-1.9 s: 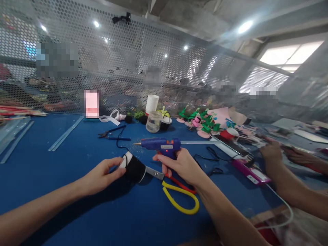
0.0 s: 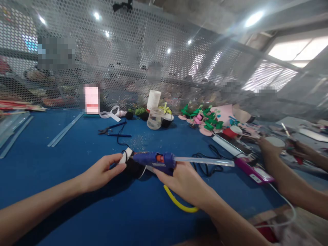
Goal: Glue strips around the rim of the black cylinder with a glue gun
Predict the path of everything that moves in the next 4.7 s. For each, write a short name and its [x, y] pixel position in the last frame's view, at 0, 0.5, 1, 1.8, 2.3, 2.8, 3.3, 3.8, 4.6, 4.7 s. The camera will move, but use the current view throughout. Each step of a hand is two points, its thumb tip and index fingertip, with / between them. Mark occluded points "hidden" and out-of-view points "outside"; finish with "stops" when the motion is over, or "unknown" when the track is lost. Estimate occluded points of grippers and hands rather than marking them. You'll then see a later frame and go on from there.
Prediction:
blue hot glue gun: [156, 161] [158, 157] [159, 156] [161, 151] [161, 152] [161, 149] [160, 149] [160, 149] [158, 158] [156, 159]
right hand: [155, 168]/[156, 172] [155, 166]/[154, 167] [158, 164]/[162, 171] [159, 161]/[169, 171] [159, 163]/[171, 174] [159, 160]/[167, 169] [159, 160]/[165, 168] [159, 160]/[165, 169] [156, 167]/[164, 175] [156, 170]/[162, 176]

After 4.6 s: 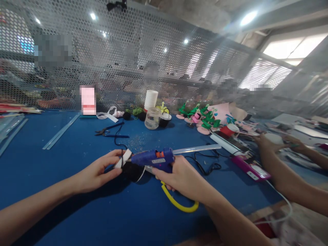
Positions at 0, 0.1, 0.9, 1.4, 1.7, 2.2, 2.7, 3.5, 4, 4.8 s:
white cylinder wrapped in black yarn: [131, 168] [131, 169] [131, 166] [131, 166] [131, 166] [132, 170] [132, 173] [134, 174] [135, 173] [130, 176]
blue hot glue gun: [154, 159] [153, 160] [156, 150] [156, 147] [160, 139] [151, 141] [151, 145] stops
black yarn strand: [120, 145] [120, 145] [120, 145] [121, 145] [119, 145] [117, 146] [114, 147] [124, 148] [124, 147] [128, 148]
left hand: [122, 168]/[126, 171] [122, 168]/[126, 171] [123, 169]/[126, 171] [122, 168]/[125, 171] [122, 168]/[126, 170] [121, 172]/[124, 177] [122, 175]/[123, 180] [124, 175]/[130, 180] [123, 177]/[130, 182] [130, 177]/[129, 179]
right hand: [153, 168]/[161, 175] [153, 171]/[159, 177] [156, 161]/[163, 169] [154, 158]/[157, 166] [156, 145]/[160, 147] [152, 142]/[156, 148] [117, 154]/[122, 164] [139, 148]/[139, 151] [140, 150]/[141, 158] [136, 157]/[136, 162]

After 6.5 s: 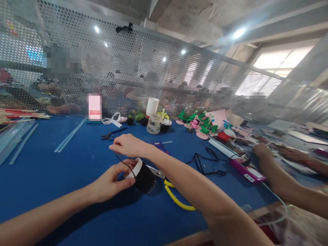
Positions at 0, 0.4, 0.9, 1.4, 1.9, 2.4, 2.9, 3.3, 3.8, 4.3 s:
white cylinder wrapped in black yarn: [142, 176] [140, 171] [138, 164] [134, 160] [133, 162] stops
blue hot glue gun: [159, 146] [155, 146] [160, 136] [158, 147] [153, 157] [153, 156] [152, 160] [152, 160] [154, 158] [155, 155]
black yarn strand: [122, 161] [137, 145] stops
left hand: [136, 179]/[135, 183] [135, 175]/[133, 180] [128, 156]/[127, 156] [129, 162]/[125, 168] [129, 162]/[124, 169] [129, 162]/[125, 168] [129, 162]/[125, 168] [128, 163]/[126, 168] [128, 164]/[132, 162] [127, 165]/[130, 165]
right hand: [112, 144]/[117, 149] [161, 149]/[160, 150] [164, 146]/[163, 142] [154, 159]/[154, 163] [152, 164]/[157, 171] [153, 164]/[158, 172] [153, 166]/[153, 171] [153, 167]/[154, 172] [153, 165]/[156, 171] [153, 164]/[157, 169]

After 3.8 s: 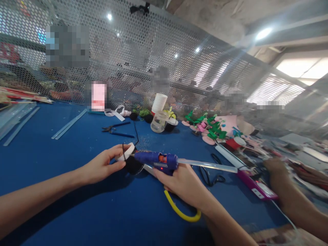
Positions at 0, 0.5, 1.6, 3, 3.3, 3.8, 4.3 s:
blue hot glue gun: [158, 160] [159, 156] [159, 157] [158, 159] [155, 161] [159, 150] [160, 144]
left hand: [127, 162]/[132, 159] [126, 163]/[129, 162] [127, 162]/[126, 166] [127, 162]/[126, 164] [127, 162]/[130, 160] [127, 163]/[130, 164] [126, 162]/[124, 167]
right hand: [154, 167]/[158, 174] [155, 165]/[159, 171] [155, 166]/[158, 173] [154, 167]/[158, 175] [152, 170]/[154, 177] [156, 160]/[158, 167] [156, 152]/[160, 157]

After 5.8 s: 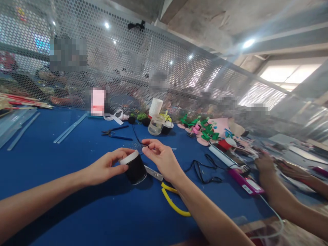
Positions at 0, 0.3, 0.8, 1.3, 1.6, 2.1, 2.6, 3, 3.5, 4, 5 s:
white cylinder wrapped in black yarn: [134, 168] [135, 169] [137, 171] [136, 171] [136, 173] [135, 175] [133, 172] [134, 171] [139, 171] [140, 174] [133, 160]
black yarn strand: [140, 142] [141, 143] [141, 144] [141, 145] [142, 145] [142, 146] [137, 146] [137, 145] [135, 148] [131, 145] [130, 140]
left hand: [129, 166]/[128, 170] [133, 167]/[128, 172] [133, 169]/[127, 173] [133, 169]/[126, 174] [133, 173]/[135, 171] [133, 177]/[133, 177] [134, 170]/[133, 174] [132, 171]/[129, 176] [134, 171]/[129, 177] [134, 173]/[128, 179] [129, 159]/[123, 165]
right hand: [143, 148]/[147, 154] [145, 149]/[146, 153] [144, 150]/[143, 153] [145, 152]/[144, 160] [145, 152]/[144, 161] [144, 153]/[143, 161] [135, 162]/[134, 162] [138, 158]/[137, 160] [142, 149]/[134, 155] [156, 140]/[154, 144] [152, 162]/[153, 168]

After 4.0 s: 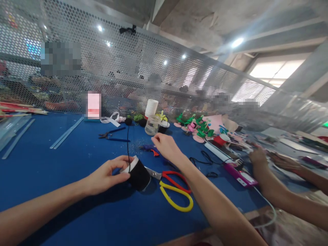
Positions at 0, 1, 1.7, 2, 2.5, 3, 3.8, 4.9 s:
white cylinder wrapped in black yarn: [137, 174] [131, 161] stops
blue hot glue gun: [151, 149] [153, 152] [147, 161] [148, 161] [152, 156] [152, 155] [153, 154] [150, 159]
left hand: [132, 173]/[126, 180] [127, 161]/[121, 166] [126, 161]/[120, 167] [125, 162]/[119, 167] stops
right hand: [152, 140]/[151, 145] [149, 162]/[150, 167] [148, 167]/[149, 172] [149, 167]/[150, 171] [150, 166]/[151, 172] [150, 164]/[156, 174] [151, 164]/[155, 172] [148, 169]/[151, 176]

